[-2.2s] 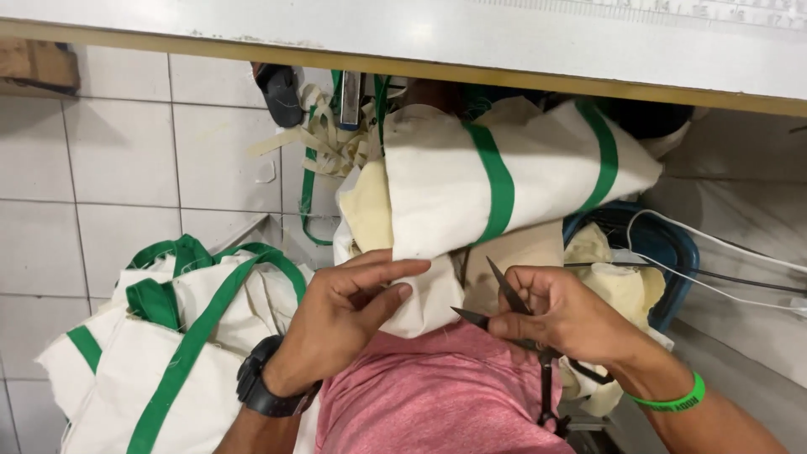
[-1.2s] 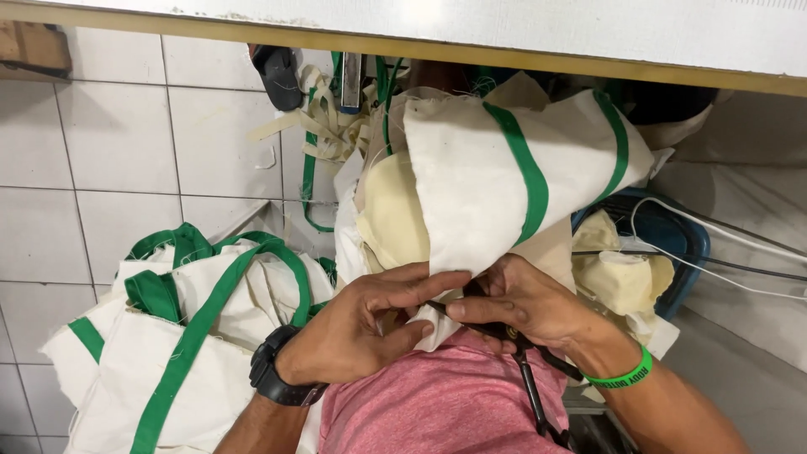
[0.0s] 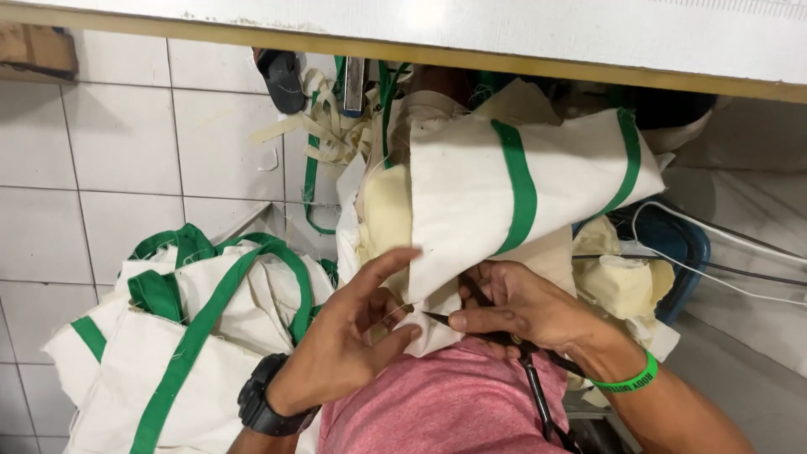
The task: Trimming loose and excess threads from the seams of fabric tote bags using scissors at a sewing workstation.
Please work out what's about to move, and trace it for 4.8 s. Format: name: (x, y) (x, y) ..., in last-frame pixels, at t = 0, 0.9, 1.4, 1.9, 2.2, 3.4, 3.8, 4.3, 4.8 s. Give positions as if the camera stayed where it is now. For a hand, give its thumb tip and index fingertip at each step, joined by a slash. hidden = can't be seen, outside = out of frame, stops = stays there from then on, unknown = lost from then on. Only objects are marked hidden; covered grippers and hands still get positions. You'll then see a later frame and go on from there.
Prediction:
white tote bag panel with green straps: (511, 183) (507, 185) (518, 190) (519, 205) (505, 203) (518, 199) (520, 193) (530, 186) (527, 191)
black scissors: (520, 343) (513, 342) (517, 349) (525, 350) (520, 339) (538, 338) (540, 345) (521, 335) (528, 338)
long white fabric strip: (435, 328) (429, 333) (438, 340) (433, 343) (430, 338) (420, 323) (440, 316) (450, 339) (444, 343)
left hand: (419, 335)/(423, 255) (415, 321)/(445, 275) (422, 331)/(473, 296) (413, 329)/(461, 262) (433, 285)/(469, 258) (396, 302)/(451, 280) (443, 299)/(459, 261) (455, 315)/(495, 280) (447, 335)/(488, 270)
right hand: (449, 324)/(467, 316) (437, 326)/(494, 340) (445, 324)/(453, 333) (450, 331)/(467, 335) (458, 326)/(494, 334) (475, 333)/(487, 318) (475, 335)/(483, 321) (466, 314)/(437, 298) (467, 323)/(526, 318)

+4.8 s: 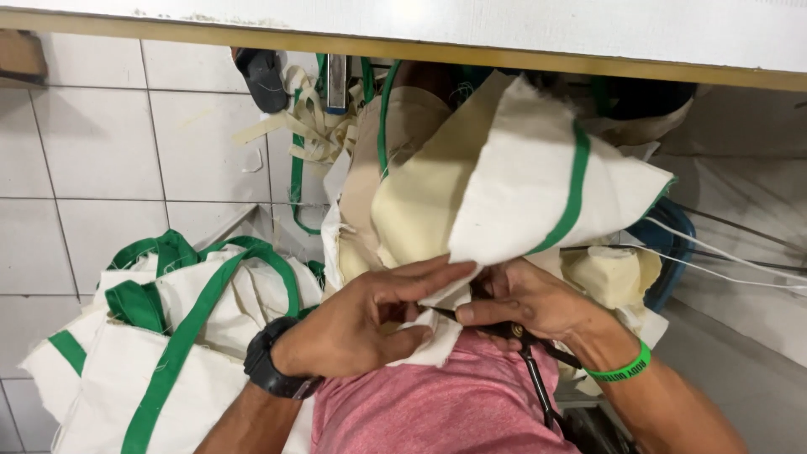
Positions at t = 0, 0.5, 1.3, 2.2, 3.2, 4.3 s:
white tote bag panel with green straps: (511, 183) (507, 184) (495, 190) (483, 186) (497, 164) (520, 177)
black scissors: (517, 332) (508, 331) (518, 337) (508, 335) (501, 258) (509, 327)
long white fabric strip: (431, 343) (433, 340) (397, 344) (292, 262) (323, 246) (430, 306)
left hand: (434, 334)/(473, 266) (437, 328)/(479, 270) (389, 274)/(368, 272) (390, 257)/(368, 242) (399, 278)/(413, 269) (445, 303)/(488, 268)
right hand: (456, 319)/(515, 311) (442, 313)/(420, 293) (454, 336)/(465, 335) (444, 328)/(451, 302) (460, 255)/(481, 226) (451, 305)/(441, 302)

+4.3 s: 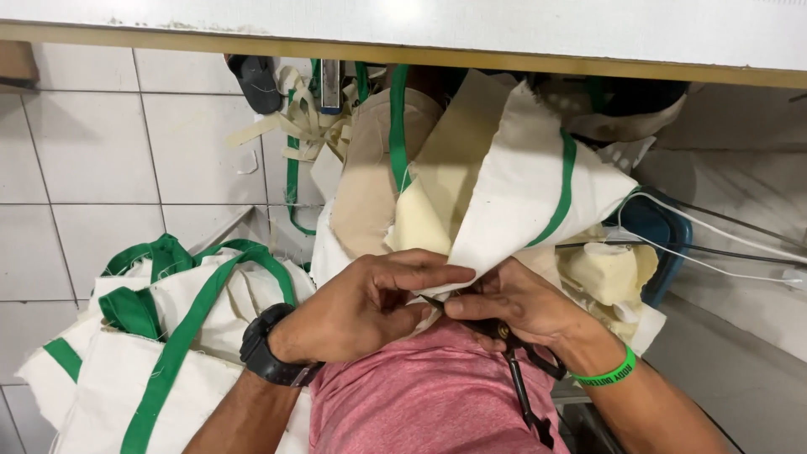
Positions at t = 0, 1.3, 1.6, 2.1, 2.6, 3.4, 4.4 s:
white tote bag panel with green straps: (511, 183) (495, 175) (500, 169) (494, 174) (478, 196) (481, 190) (479, 171)
black scissors: (503, 332) (501, 312) (504, 308) (505, 313) (525, 250) (517, 269) (531, 342)
long white fabric strip: (422, 313) (325, 279) (407, 264) (408, 268) (410, 350) (326, 281) (425, 274)
left hand: (438, 310)/(479, 274) (387, 291)/(411, 252) (387, 255)/(413, 229) (392, 244)/(392, 229) (402, 332)/(414, 339) (423, 297)/(423, 305) (411, 263)/(428, 232)
right hand: (445, 311)/(436, 308) (446, 289)/(447, 279) (444, 284)/(453, 272) (442, 296)/(451, 278) (483, 264)/(463, 180) (446, 273)/(444, 250) (480, 300)/(484, 317)

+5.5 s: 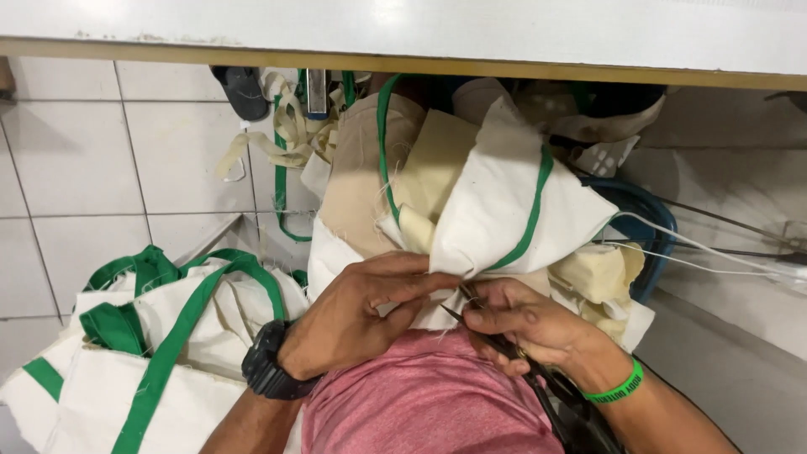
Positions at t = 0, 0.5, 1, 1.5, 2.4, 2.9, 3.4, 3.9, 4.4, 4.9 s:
white tote bag panel with green straps: (504, 195) (500, 202) (497, 195) (500, 194) (475, 196) (471, 188) (556, 225) (503, 199) hidden hidden
black scissors: (520, 353) (505, 344) (505, 344) (504, 336) (525, 370) (527, 364) (541, 390) (586, 387) (722, 393) (630, 286)
long white fabric strip: (435, 313) (420, 317) (423, 314) (421, 316) (418, 293) (398, 308) (419, 278) (420, 344) hidden hidden
left hand: (425, 299)/(462, 279) (428, 305)/(466, 275) (423, 319)/(456, 264) (429, 336)/(462, 271) (387, 284)/(395, 265) (368, 284)/(401, 274) (362, 269)/(384, 260) (384, 303)/(421, 313) unknown
right hand: (467, 324)/(458, 321) (449, 313)/(445, 324) (448, 325)/(444, 322) (448, 309)/(451, 319) (469, 366)/(458, 336) (484, 367)/(497, 349) (510, 374)/(520, 366) (540, 353)/(551, 349) (719, 336)/(698, 325) (595, 228)/(593, 239)

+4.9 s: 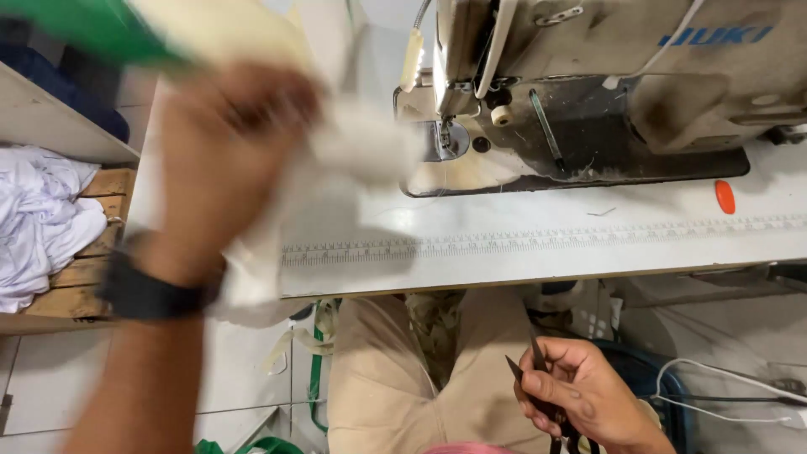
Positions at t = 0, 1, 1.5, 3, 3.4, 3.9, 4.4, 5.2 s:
white tote bag panel with green straps: (240, 38) (331, 136) (340, 146) (362, 161) (357, 157) (360, 157) (354, 161) (333, 131)
black scissors: (555, 410) (485, 338) (491, 343) (466, 329) (475, 328) (484, 340) (483, 336) (507, 248)
long white fabric strip: (353, 145) (391, 266) (394, 279) (379, 302) (391, 308) (386, 312) (392, 313) (373, 278)
left hand: (350, 204)/(365, 185) (369, 271)/(388, 239) (374, 279)/(401, 248) (385, 303)/(430, 259) (378, 304)/(416, 235) (383, 296)/(396, 247) (387, 291)/(399, 286) (344, 274)/(351, 177)
right hand: (520, 371)/(526, 380) (428, 298)/(449, 294) (437, 309)/(457, 301) (404, 299)/(395, 282) (415, 298)/(427, 287) (420, 316)/(435, 303) (425, 307)/(438, 294) (477, 258)/(483, 238)

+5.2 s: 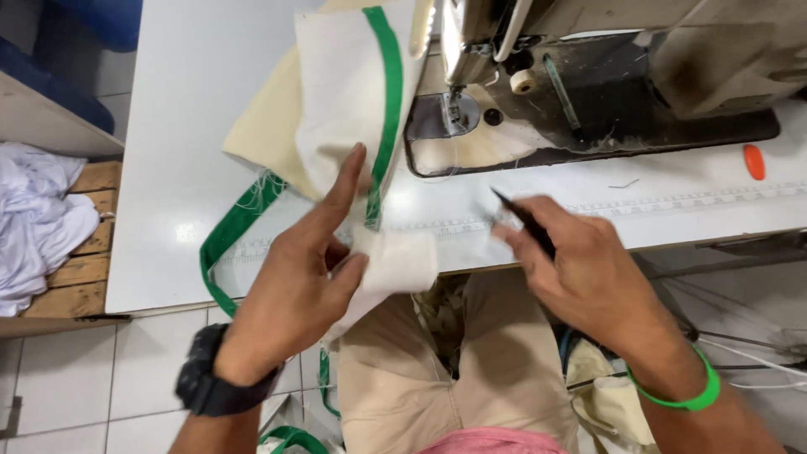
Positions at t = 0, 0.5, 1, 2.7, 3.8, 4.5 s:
black scissors: (532, 227) (619, 181) (689, 187) (649, 156) stops
long white fabric strip: (391, 267) (286, 390) outside (538, 277) (406, 395) (469, 367)
clear green pen: (562, 97) (562, 97) (645, 49) (638, 72) hidden hidden
left hand: (358, 264)/(362, 156) (234, 370)/(238, 348) (252, 422)/(229, 390) (240, 377)/(246, 375) (300, 433)/(303, 434) (333, 371)/(341, 352)
right hand: (500, 240)/(504, 218) (535, 152)/(502, 123) (576, 96)/(592, 80) outside (447, 338)/(441, 338) (498, 341)/(508, 351)

